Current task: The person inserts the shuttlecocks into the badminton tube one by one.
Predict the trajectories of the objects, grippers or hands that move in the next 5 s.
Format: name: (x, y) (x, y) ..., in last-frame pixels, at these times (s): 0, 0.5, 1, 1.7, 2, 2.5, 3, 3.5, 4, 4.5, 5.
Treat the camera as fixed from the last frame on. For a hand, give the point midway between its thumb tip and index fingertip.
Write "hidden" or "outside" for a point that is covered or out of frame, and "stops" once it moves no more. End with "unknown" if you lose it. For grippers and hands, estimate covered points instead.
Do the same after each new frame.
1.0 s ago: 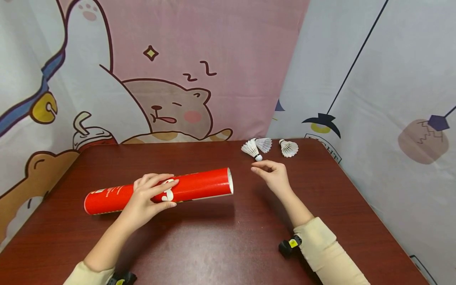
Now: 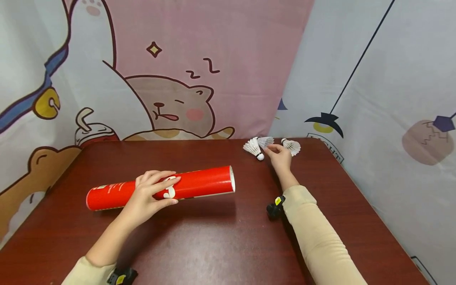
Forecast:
lavender-white shuttlecock: (265, 142) (265, 142) (265, 142) (263, 143) (263, 145) (268, 143) (268, 143) (266, 152) (257, 163) (247, 175) (240, 180)
right hand: (272, 147) (272, 145) (267, 147) (273, 146) (277, 144) (283, 142) (286, 144) (284, 153) (276, 165) (262, 176) (253, 184)

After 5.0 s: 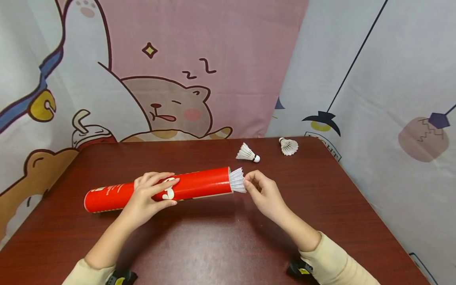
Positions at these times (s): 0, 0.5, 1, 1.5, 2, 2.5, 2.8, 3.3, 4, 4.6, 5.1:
right hand: (250, 184) (243, 186) (237, 185) (230, 185) (230, 185) (240, 175) (255, 163) (286, 153) (303, 152) (303, 149) (301, 149)

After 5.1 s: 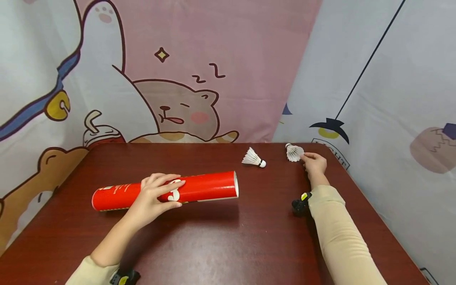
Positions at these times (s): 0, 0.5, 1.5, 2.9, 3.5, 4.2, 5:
white feather shuttlecock: (294, 152) (294, 153) (293, 152) (269, 172) (252, 184) (240, 187) (237, 187)
right hand: (308, 154) (306, 154) (309, 153) (286, 167) (266, 179) (246, 181) (239, 181)

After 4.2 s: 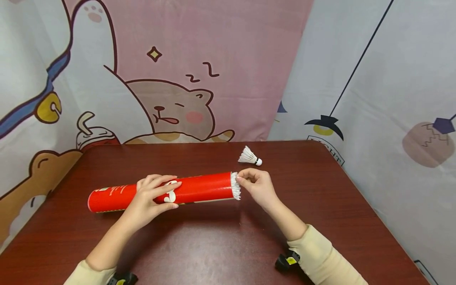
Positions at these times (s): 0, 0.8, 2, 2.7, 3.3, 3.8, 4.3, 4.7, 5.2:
right hand: (242, 180) (235, 181) (238, 171) (251, 154) (249, 150) (248, 151) (249, 153) (251, 156) (256, 158)

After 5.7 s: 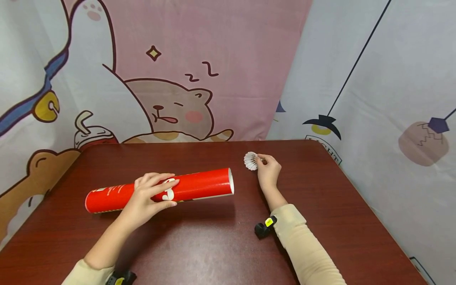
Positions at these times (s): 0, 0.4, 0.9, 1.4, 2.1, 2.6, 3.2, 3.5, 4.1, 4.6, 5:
white feather shuttlecock: (251, 161) (261, 160) (262, 161) (260, 160) (258, 159) (257, 167) (243, 182) (239, 185) (233, 181) (231, 183) hidden
right hand: (264, 156) (276, 157) (278, 159) (276, 157) (276, 156) (275, 162) (258, 174) (248, 177) (240, 174) (233, 177) (229, 179)

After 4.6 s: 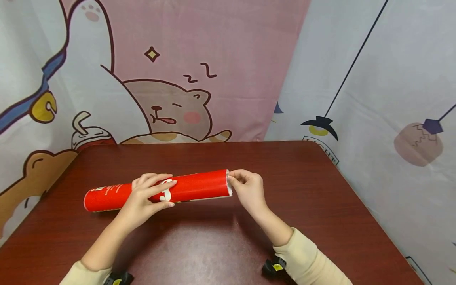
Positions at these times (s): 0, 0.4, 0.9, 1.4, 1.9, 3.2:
left hand: (179, 195) (180, 195) (179, 194) (178, 192) (176, 188) (184, 185)
right hand: (232, 177) (228, 180) (229, 178) (233, 173) (251, 166) (283, 169)

